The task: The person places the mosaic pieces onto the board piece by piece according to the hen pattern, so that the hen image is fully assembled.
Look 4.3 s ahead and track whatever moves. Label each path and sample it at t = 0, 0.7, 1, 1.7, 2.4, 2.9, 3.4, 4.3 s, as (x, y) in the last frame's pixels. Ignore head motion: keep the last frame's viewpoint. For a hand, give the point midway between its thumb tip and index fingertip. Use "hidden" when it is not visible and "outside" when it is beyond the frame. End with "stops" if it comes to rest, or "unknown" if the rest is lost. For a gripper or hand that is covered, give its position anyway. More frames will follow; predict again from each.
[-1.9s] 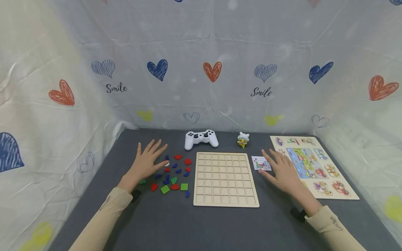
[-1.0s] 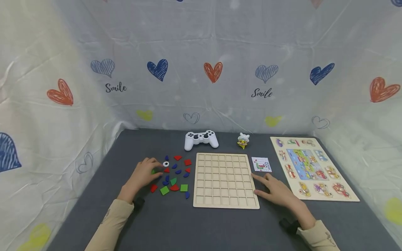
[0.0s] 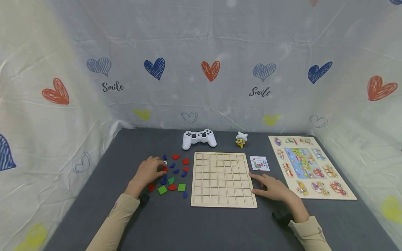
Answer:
small red triangle piece: (165, 169) (172, 166) (182, 166) (196, 168) (200, 167) stops
left hand: (165, 172) (172, 169) (182, 168) (197, 170) (200, 169) (196, 167) (182, 161) (174, 159)

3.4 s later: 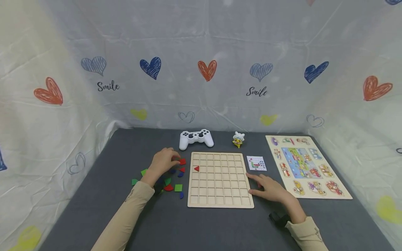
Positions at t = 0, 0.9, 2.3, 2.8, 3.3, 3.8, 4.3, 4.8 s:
red quarter-circle piece: (172, 157) (173, 158) (195, 160) (200, 162) (204, 163) stops
left hand: (179, 162) (170, 159) (193, 162) (199, 164) (201, 165) (200, 165) (201, 164) (189, 162)

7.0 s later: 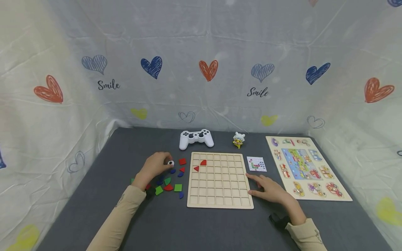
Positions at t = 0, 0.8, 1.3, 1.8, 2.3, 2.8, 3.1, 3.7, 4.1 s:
round white eye piece: (171, 163) (191, 166) (200, 168) stops
left hand: (171, 165) (192, 168) (201, 170) (199, 169) (200, 170) (189, 168) (178, 169) (157, 170) (148, 173)

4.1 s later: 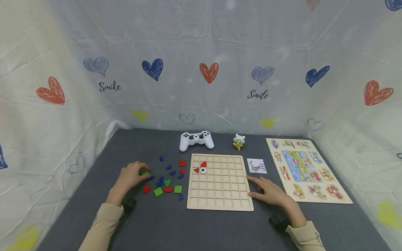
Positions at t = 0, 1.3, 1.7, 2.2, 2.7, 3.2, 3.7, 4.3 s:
green square piece: (145, 174) (153, 170) (165, 168) (182, 168) (194, 173) (201, 177) stops
left hand: (148, 174) (150, 172) (163, 170) (179, 170) (192, 174) (198, 176) (201, 178) (189, 178)

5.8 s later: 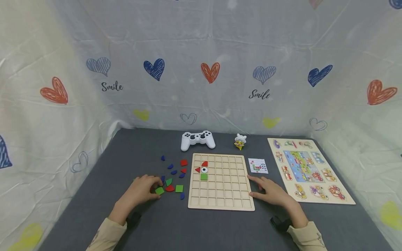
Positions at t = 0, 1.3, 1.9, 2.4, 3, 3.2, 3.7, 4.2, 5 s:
green square piece: (160, 191) (183, 183) (198, 183) (202, 184) stops
left hand: (159, 193) (182, 186) (198, 186) (202, 186) (203, 188) (199, 186) (178, 184) (158, 185) (137, 188)

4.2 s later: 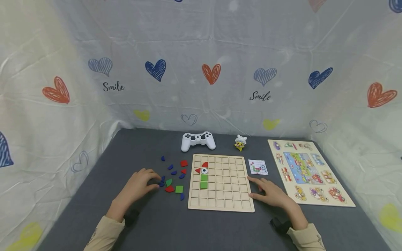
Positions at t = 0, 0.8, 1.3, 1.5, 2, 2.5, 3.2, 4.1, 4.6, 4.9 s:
green quarter-circle piece: (136, 182) (136, 182) (138, 183) (138, 184) (141, 183) (142, 181) (161, 181) (187, 182) (195, 185) (199, 186)
left hand: (158, 185) (137, 188) (136, 185) (138, 186) (140, 185) (143, 182) (161, 182) (187, 184) (195, 187) (200, 189)

